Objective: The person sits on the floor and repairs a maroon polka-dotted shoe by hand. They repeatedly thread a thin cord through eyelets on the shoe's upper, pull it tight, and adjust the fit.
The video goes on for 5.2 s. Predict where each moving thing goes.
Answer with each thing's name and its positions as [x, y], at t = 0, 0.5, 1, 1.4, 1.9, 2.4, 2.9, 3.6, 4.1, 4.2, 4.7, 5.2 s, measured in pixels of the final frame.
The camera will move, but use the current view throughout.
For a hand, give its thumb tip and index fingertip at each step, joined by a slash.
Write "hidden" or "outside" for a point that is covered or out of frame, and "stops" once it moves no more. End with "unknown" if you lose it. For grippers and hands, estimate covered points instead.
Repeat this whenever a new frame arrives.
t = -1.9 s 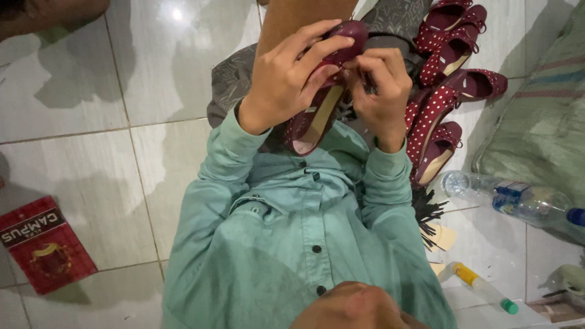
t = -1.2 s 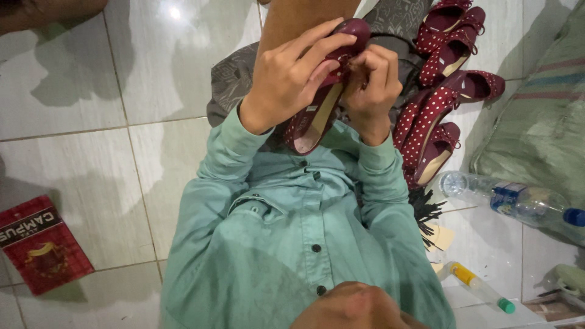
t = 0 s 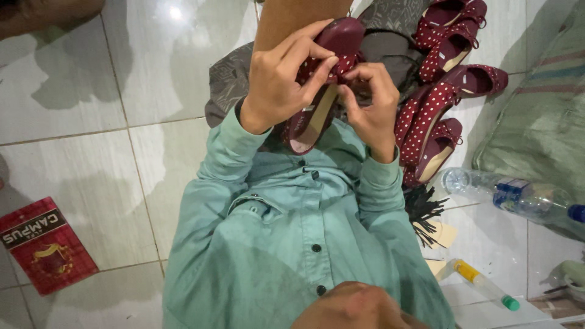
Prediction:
thin maroon cord: [342, 75] [345, 81] [347, 82] [349, 81] [347, 83] [351, 79] stops
left hand: [333, 60]/[323, 51] [333, 64]/[326, 57] [334, 56]/[322, 54] [339, 56]/[329, 51] [334, 51]/[322, 48] [327, 59]/[315, 50] [313, 86]/[320, 72] [305, 88]/[314, 73] [313, 87]/[321, 70] [313, 85]/[321, 69] [322, 86]/[321, 68] [325, 75]/[326, 62]
right hand: [344, 84]/[354, 76] [348, 96]/[353, 88] [351, 95]/[356, 90] [353, 92]/[358, 86] [353, 92]/[359, 90] [361, 87]/[366, 81] [366, 83]/[371, 76] [425, 74]/[432, 55] [363, 90]/[363, 84] [360, 89]/[361, 81] [364, 92]/[364, 83] [368, 84]/[368, 77]

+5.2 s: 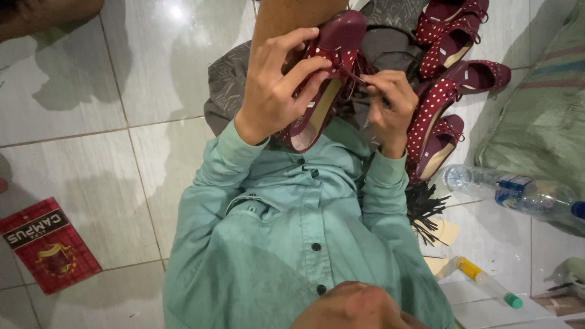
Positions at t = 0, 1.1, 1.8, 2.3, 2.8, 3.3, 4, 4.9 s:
thin maroon cord: [351, 75] [353, 65] [342, 69] [343, 66] [342, 66] [344, 66] [337, 68] [332, 65]
left hand: [324, 73]/[324, 60] [322, 65]/[320, 59] [322, 81]/[327, 70] [337, 74]/[336, 62] [328, 75]/[333, 62] [338, 81]/[338, 68] [333, 73]/[323, 67] [321, 68]/[313, 59]
right hand: [368, 82]/[367, 74] [360, 79]/[370, 76] [347, 79]/[349, 78] [343, 75]/[344, 73] [343, 73]/[351, 70] [346, 76]/[346, 77] [338, 76]/[346, 77] [330, 82]/[342, 77]

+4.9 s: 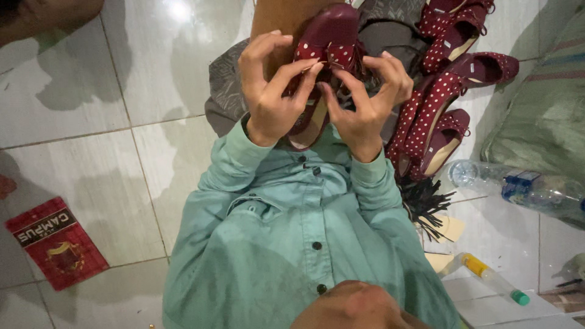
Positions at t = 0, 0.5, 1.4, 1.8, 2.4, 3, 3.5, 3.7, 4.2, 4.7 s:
maroon polka-dot shoe: [321, 76] [325, 75] [323, 77] [324, 76] [325, 76] [326, 76] [326, 77] [316, 79] [309, 81] [307, 81]
thin maroon cord: [329, 63] [326, 63] [329, 75] [332, 74] [329, 71] [334, 73] [335, 73] [327, 75] [316, 78] [303, 83]
left hand: [318, 66]/[309, 58] [296, 71]/[285, 65] [304, 125]/[312, 118] [342, 133]/[353, 130] [289, 104]/[277, 99] [316, 125]/[309, 117] [317, 121]/[321, 121] [317, 121]/[312, 115] [298, 125]/[294, 126] [268, 105]/[262, 110]
right hand: [328, 80]/[340, 75] [341, 77]/[348, 78] [345, 73]/[351, 60] [346, 72]/[349, 61] [348, 70]/[351, 61] [350, 66]/[353, 60] [353, 60]/[354, 59] [344, 65]/[347, 66] [339, 68]/[343, 67] [337, 67]/[339, 67]

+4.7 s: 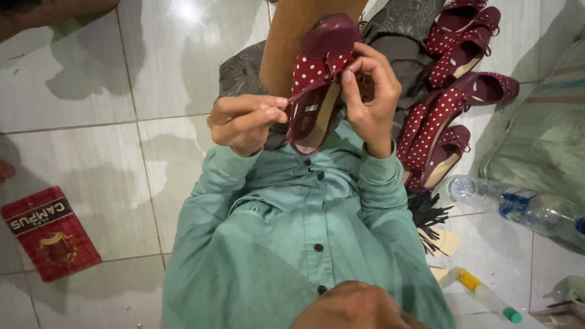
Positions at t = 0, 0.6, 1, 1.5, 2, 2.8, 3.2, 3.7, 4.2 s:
thin maroon cord: [315, 84] [318, 84] [316, 86] [311, 83] [326, 81] [326, 73] stops
left hand: [279, 103]/[273, 107] [274, 145]/[282, 121] [292, 138]/[282, 119] [266, 94]/[266, 86] [284, 141]/[306, 136] [304, 89]/[311, 86] [310, 87]/[320, 82] [308, 87]/[313, 82] [315, 86]/[323, 74]

